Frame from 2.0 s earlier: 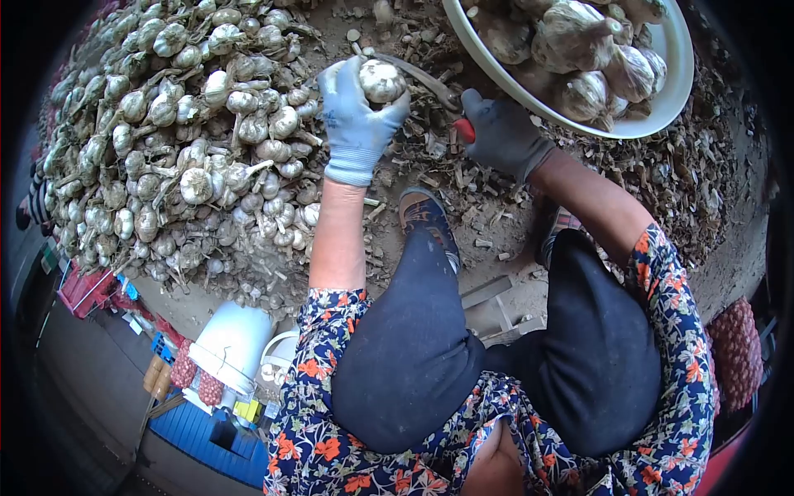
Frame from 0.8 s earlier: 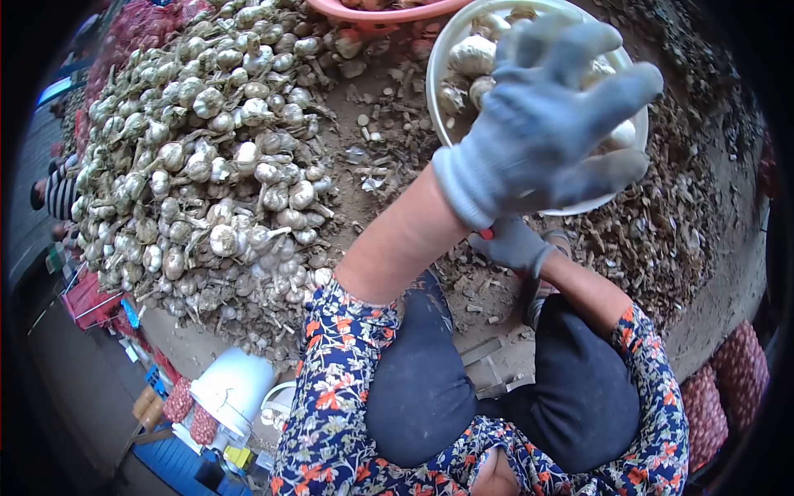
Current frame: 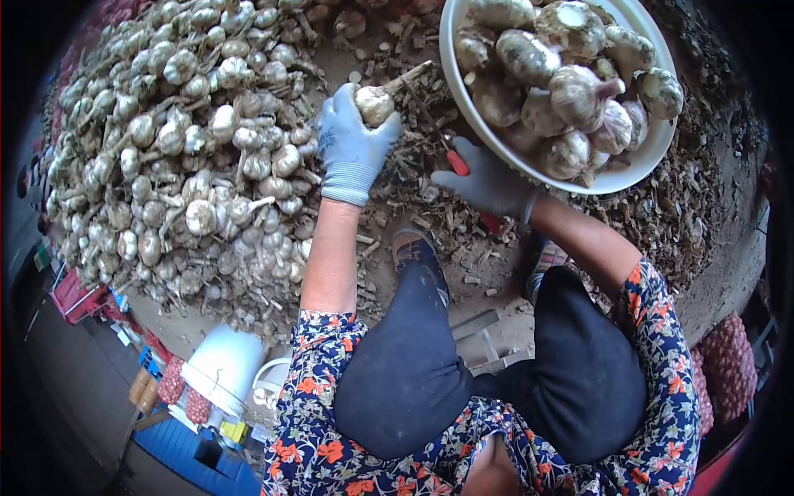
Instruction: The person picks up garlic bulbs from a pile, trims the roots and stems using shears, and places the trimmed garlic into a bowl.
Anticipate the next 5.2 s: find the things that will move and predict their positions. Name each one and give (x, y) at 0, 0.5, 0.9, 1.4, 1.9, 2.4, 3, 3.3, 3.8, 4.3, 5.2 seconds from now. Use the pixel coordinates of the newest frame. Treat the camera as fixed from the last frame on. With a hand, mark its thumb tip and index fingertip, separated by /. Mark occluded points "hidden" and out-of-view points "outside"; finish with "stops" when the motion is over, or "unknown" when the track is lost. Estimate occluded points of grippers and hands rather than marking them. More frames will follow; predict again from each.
red-handled shears: (444, 141) (441, 168) (468, 195) (445, 177) (456, 188) (468, 194) (473, 165) (444, 149) (448, 165) (450, 183) (458, 183)
garlic bulb: (373, 105) (377, 144) (353, 155) (373, 152) (398, 161) outside hidden hidden hidden hidden hidden
garlic bulb: hidden hidden hidden hidden (353, 21) (353, 21) (358, 62) (372, 103) (377, 143) (383, 159) (377, 147)
left hand: (392, 116)/(350, 87) (380, 164)/(366, 125) (362, 165)/(334, 140) (390, 176)/(367, 134) (417, 180)/(402, 140) outside (348, 67)/(351, 65) (354, 124)/(355, 105) (395, 172)/(376, 120) (402, 179)/(391, 147) (398, 169)/(373, 120)
right hand: (437, 177)/(461, 160) (432, 202)/(449, 207) (460, 222)/(476, 230) (463, 208)/(472, 178) (467, 212)/(480, 193) (478, 221)/(492, 202) (479, 194)/(493, 181) (457, 184)/(472, 161) (466, 193)/(481, 166) (470, 208)/(478, 187) (449, 218)/(465, 226)

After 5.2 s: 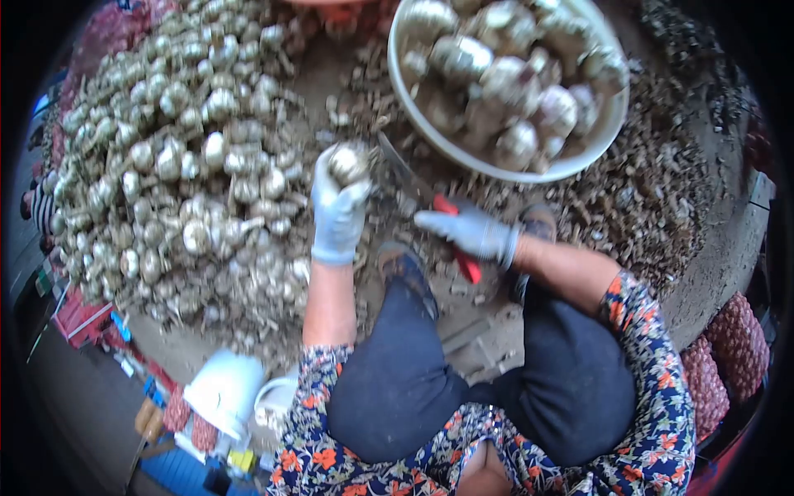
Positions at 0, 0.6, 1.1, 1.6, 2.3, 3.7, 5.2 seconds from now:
red-handled shears: (424, 191) (449, 196) (463, 194) (411, 162) (439, 179) (452, 195) (408, 192)
garlic bulb: (349, 165) outside stops
garlic bulb: hidden hidden (344, 79) (349, 144) (323, 147) (508, 71) (508, 71)
garlic bulb: hidden hidden hidden hidden hidden (285, 45) (338, 169)
left hand: (364, 182)/(340, 141) outside (354, 92)/(337, 63) (365, 168)/(332, 122) (343, 158)/(321, 131) (285, 35)/(258, 27) (364, 188)/(328, 156)
right hand: (416, 223)/(436, 232) (442, 227)/(457, 234) (445, 212)/(461, 188) (430, 192)/(433, 157) (435, 203)/(450, 198) (444, 224)/(457, 239) (421, 221)/(430, 188)

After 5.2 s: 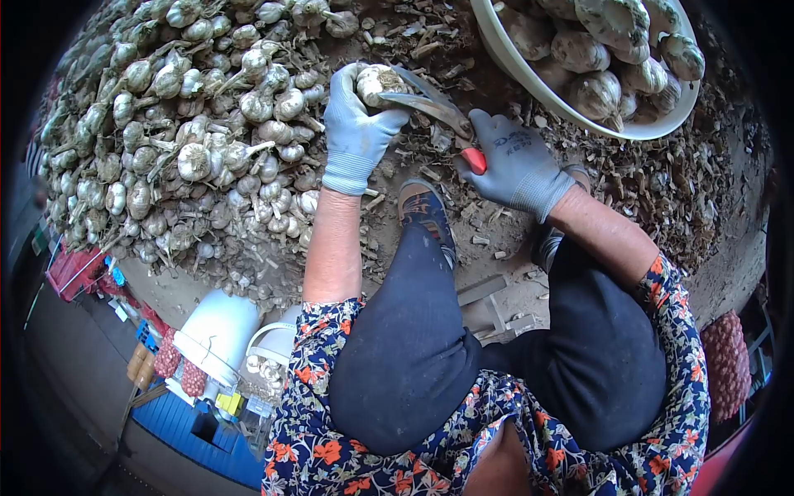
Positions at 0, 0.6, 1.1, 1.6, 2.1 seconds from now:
red-handled shears: (457, 123) (474, 108) (483, 132) (478, 128) (501, 139)
garlic bulb: (378, 86) (389, 91) (372, 86) (393, 74) (544, 21)
left hand: (408, 110)/(368, 69) (414, 106)/(384, 74) (395, 99)/(373, 73) (433, 91)/(394, 51) (478, 9)/outside
right hand: (468, 158)/(481, 123) (479, 135)/(499, 125) (464, 160)/(490, 149) (471, 165)/(492, 170) (492, 171)/(504, 181)

